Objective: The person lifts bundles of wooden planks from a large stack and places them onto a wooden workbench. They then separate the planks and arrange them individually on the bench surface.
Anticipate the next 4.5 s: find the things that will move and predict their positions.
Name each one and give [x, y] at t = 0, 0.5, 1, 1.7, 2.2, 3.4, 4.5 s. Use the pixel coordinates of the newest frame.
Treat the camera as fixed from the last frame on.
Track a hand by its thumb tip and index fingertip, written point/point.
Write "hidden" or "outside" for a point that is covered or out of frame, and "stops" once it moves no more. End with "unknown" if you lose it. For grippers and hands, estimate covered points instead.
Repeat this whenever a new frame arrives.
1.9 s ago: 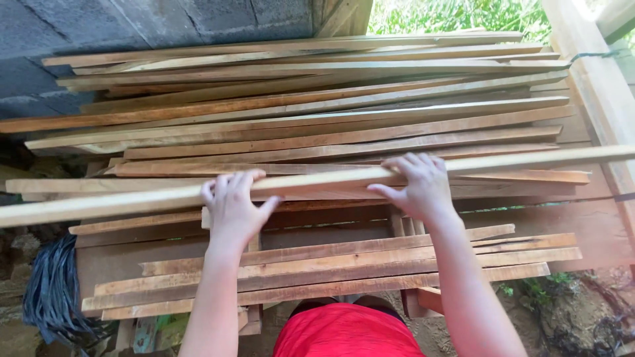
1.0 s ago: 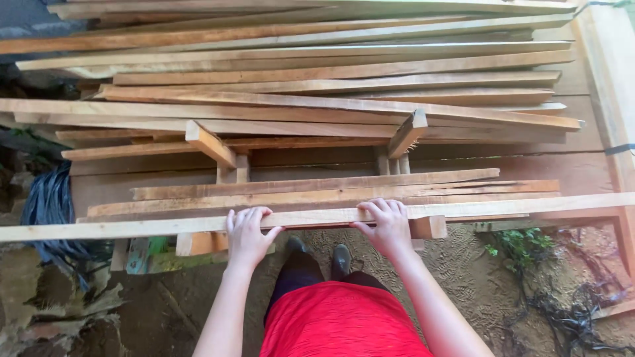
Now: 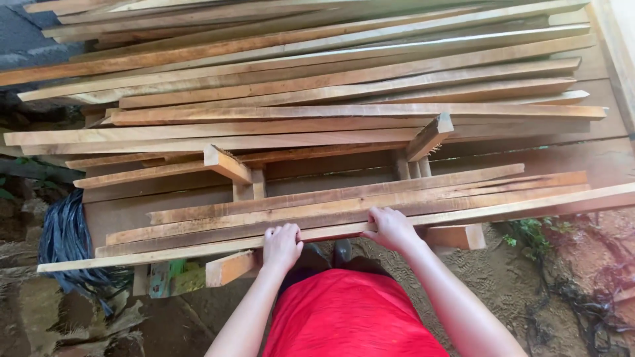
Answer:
left hand: [301, 242]/[296, 236] [313, 247]/[302, 235] [312, 253]/[307, 236] [317, 248]/[312, 231] [322, 247]/[320, 232] [260, 148]/[264, 152] [268, 158]/[274, 154]
right hand: [363, 234]/[374, 221] [354, 240]/[366, 228] [360, 245]/[362, 228] [345, 229]/[357, 203] [332, 203]/[349, 190] [363, 136]/[364, 150] [331, 162]/[339, 136]

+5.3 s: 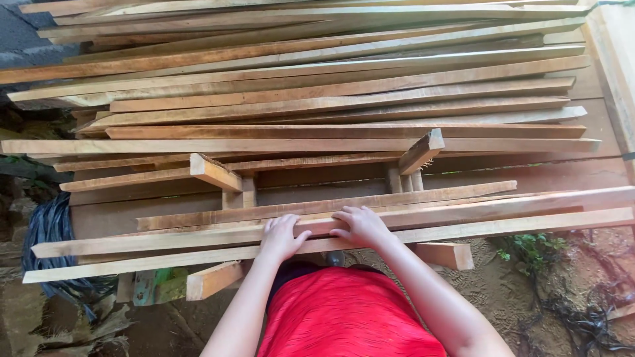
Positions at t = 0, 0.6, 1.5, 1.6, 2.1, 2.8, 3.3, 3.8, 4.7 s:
left hand: [308, 233]/[299, 217] [318, 244]/[298, 213] [314, 249]/[299, 220] [315, 249]/[300, 221] [316, 248]/[302, 222] [305, 254]/[300, 223] [323, 252]/[301, 199] [319, 253]/[301, 199] [313, 254]/[300, 199]
right hand: [333, 235]/[335, 216] [338, 229]/[338, 213] [333, 237]/[336, 220] [333, 238]/[336, 220] [331, 242]/[337, 222] [337, 252]/[336, 221] [339, 254]/[337, 223] [332, 243]/[337, 224] [326, 236]/[330, 220]

